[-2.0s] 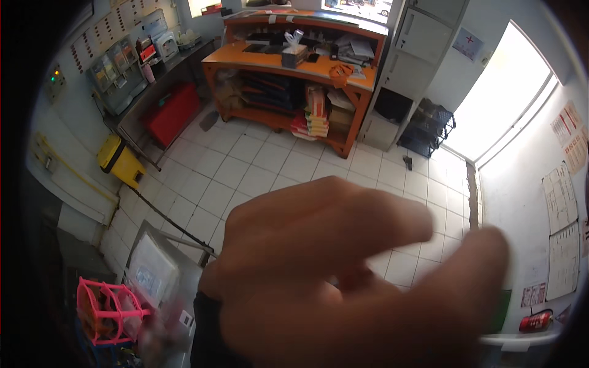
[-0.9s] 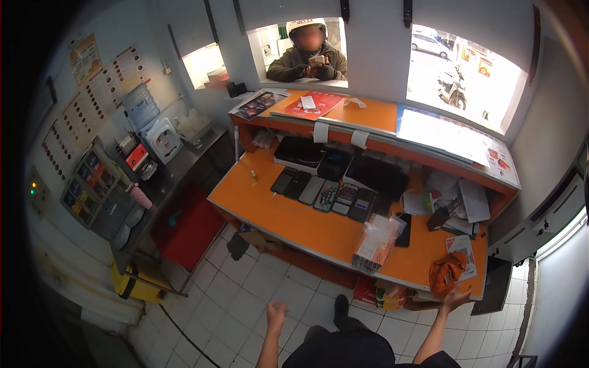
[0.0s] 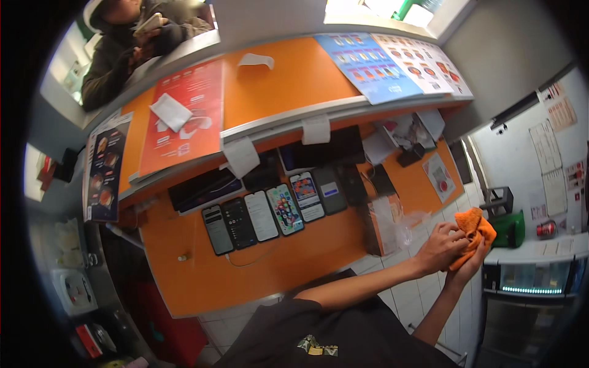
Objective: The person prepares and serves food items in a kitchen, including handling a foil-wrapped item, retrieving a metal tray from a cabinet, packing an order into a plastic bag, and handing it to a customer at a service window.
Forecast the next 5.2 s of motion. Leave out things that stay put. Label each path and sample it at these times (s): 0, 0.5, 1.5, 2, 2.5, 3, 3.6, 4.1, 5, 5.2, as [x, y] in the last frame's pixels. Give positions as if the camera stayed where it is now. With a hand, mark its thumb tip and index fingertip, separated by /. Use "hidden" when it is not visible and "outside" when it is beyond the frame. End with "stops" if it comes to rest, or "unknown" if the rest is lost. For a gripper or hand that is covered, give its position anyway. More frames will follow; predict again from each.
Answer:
orange cloth: [473, 234] [434, 185] stops
food boxes in clear plastic bag: [387, 225] [387, 225] [389, 243] [350, 283] [353, 286] [350, 287] [318, 251] [139, 111] [151, 99] [151, 99]
left hand: [460, 252]/[471, 237] [378, 260]/[379, 249] [355, 221]/[373, 220] [381, 240]/[362, 252] [377, 246]/[360, 255] [375, 246]/[359, 261] [243, 234]/[279, 211] [124, 146]/[101, 138] [337, 235]/[325, 210] [348, 244]/[338, 227]
right hand: [489, 240]/[484, 227] [440, 225]/[446, 215] [427, 242]/[421, 243] [361, 317]/[363, 306] [356, 302]/[357, 292] [371, 291]/[349, 287] [360, 259]/[357, 265] [117, 40]/[125, 57] [332, 230]/[326, 227] [403, 203]/[411, 202]

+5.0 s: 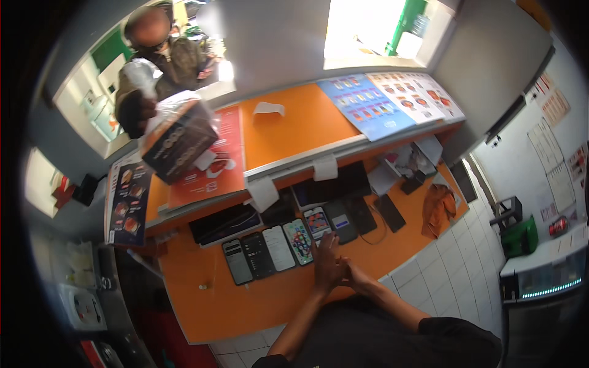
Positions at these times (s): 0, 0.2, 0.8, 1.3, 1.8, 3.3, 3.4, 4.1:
orange cloth: [438, 208] [438, 208] [450, 193] [437, 185] stops
white QR code card: [443, 187] [443, 187] [443, 187] [442, 206] [441, 212] hidden hidden hidden
left hand: [350, 259]/[337, 237] [360, 268]/[350, 254] [416, 237]/[412, 228] [434, 235]/[431, 224] [442, 215]/[445, 204] [360, 283]/[353, 283] [364, 259]/[358, 256] [371, 190]/[366, 189]
right hand: [345, 257]/[339, 256] [409, 228]/[417, 226] [469, 186]/[467, 186] [453, 199]/[459, 193] [447, 207]/[447, 205] [434, 218]/[435, 209] [433, 224]/[433, 217] [437, 315]/[437, 317]

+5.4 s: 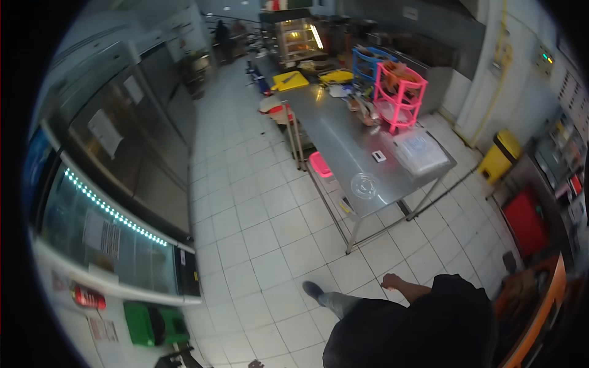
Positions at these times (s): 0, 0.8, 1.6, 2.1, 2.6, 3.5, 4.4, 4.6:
steel bowl with ladle: hidden hidden hidden [261, 39] [261, 39] [261, 39] [271, 33] [274, 33]
left hand: [260, 357]/[259, 354] [222, 220]/[222, 223] [226, 146]/[226, 149] [235, 94]/[235, 96] [232, 90]/[233, 92] [259, 39]/[260, 40] [269, 37]/[269, 38] [269, 39]/[270, 39]
right hand: [383, 284]/[390, 289] [378, 202]/[389, 205] [269, 99]/[270, 102] [270, 109]/[273, 111] [250, 61]/[251, 62] [269, 42]/[271, 41] [269, 37]/[269, 38] [273, 37]/[273, 38]

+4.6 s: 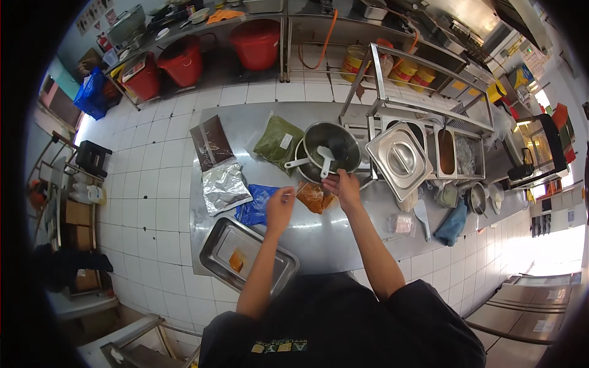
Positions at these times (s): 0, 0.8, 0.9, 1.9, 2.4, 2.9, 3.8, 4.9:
bunch of orange sauce packets: [315, 197] [322, 215] [316, 224] [280, 262] stops
blue plastic wrapper: [257, 204] [257, 204] [257, 204] [311, 236] [309, 222] [325, 233] [328, 233] [233, 276]
rectangular steel tray: [247, 259] [247, 259] [247, 259] [249, 262] [257, 252] stops
small white bag of food: [407, 201] [407, 201] [407, 201] [407, 201] [407, 201] [407, 201] [394, 190] [241, 236]
left hand: [297, 194]/[294, 189] [315, 222]/[314, 217] [311, 233]/[311, 227] [222, 274]/[217, 269] [221, 260]/[208, 254] [354, 239]/[344, 219] [350, 227]/[347, 230] [241, 271]/[238, 275]
right hand: [342, 171]/[339, 172] [328, 220]/[329, 219] [324, 228]/[325, 227] [340, 225]/[338, 225] [321, 200]/[336, 189] [329, 222]/[323, 220] [387, 202]/[397, 183] [247, 250]/[240, 224]

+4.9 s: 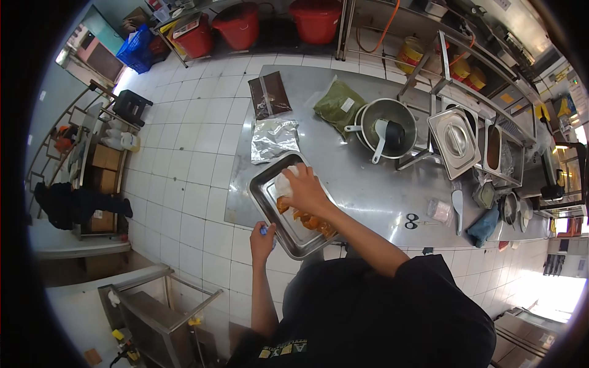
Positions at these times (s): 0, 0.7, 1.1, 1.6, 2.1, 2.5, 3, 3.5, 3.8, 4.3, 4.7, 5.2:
blue plastic wrapper: [264, 229] [286, 221] [260, 224] [225, 227] [167, 224] [148, 170] [127, 123] [130, 91] [134, 68] [140, 46] [150, 34] [161, 27]
rectangular steel tray: [294, 206] [322, 209] [333, 203] [328, 194] [328, 194] [328, 194] hidden hidden hidden hidden hidden hidden
small white bag of food: [288, 184] [329, 179] [329, 179] [329, 179] [329, 179] [329, 179] hidden hidden hidden hidden hidden hidden
silver foil pouch: [275, 140] [275, 140] [275, 140] [242, 205] [146, 210] [133, 164] [128, 112] [131, 86] [119, 74] [139, 41] [149, 29] [162, 20]
left hand: [276, 224]/[271, 228] [294, 215]/[287, 215] [268, 160]/[254, 162] [235, 229]/[231, 225] [160, 225]/[161, 222] [140, 163]/[141, 160] [121, 112]/[120, 115] [130, 81]/[132, 81] [121, 69]/[122, 69] [141, 39]/[141, 40] [147, 30]/[150, 32] [158, 23]/[161, 27]
right hand: [291, 200]/[290, 173] [355, 213]/[361, 213] [362, 210]/[368, 211] [251, 223]/[262, 187] [160, 238]/[160, 227] [150, 179]/[153, 172] [131, 112]/[131, 113] [135, 89]/[136, 87] [123, 72]/[126, 72] [138, 40]/[141, 43] [145, 29]/[146, 34] [157, 23]/[161, 24]

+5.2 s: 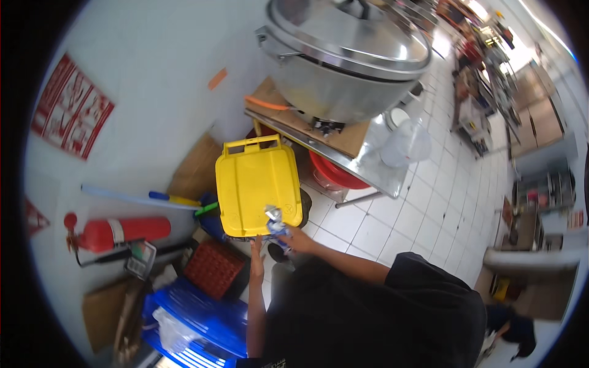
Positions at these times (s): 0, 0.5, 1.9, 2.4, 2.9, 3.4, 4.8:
blue plastic wrapper: [278, 231] [290, 241] hidden hidden hidden hidden hidden
silver foil pouch: [273, 217] [287, 230] hidden hidden hidden hidden hidden
clear plastic measuring jug: [407, 144] [407, 144] [393, 221] [305, 260] [296, 261] [296, 261] hidden
small steel pan of brown food: [410, 94] [410, 94] [410, 94] [410, 94] [410, 94] [410, 94] [440, 135]
left hand: [252, 243]/[261, 238] [252, 304]/[249, 303] [351, 277]/[340, 283] [368, 288]/[350, 298] [365, 291]/[348, 300] [349, 291]/[347, 288] [409, 148]/[403, 149]
right hand: [281, 236]/[279, 226] [297, 245]/[303, 236] [407, 205]/[409, 206] [316, 252]/[318, 250] [328, 252]/[328, 245] [409, 259]/[408, 254] [441, 154]/[439, 156]

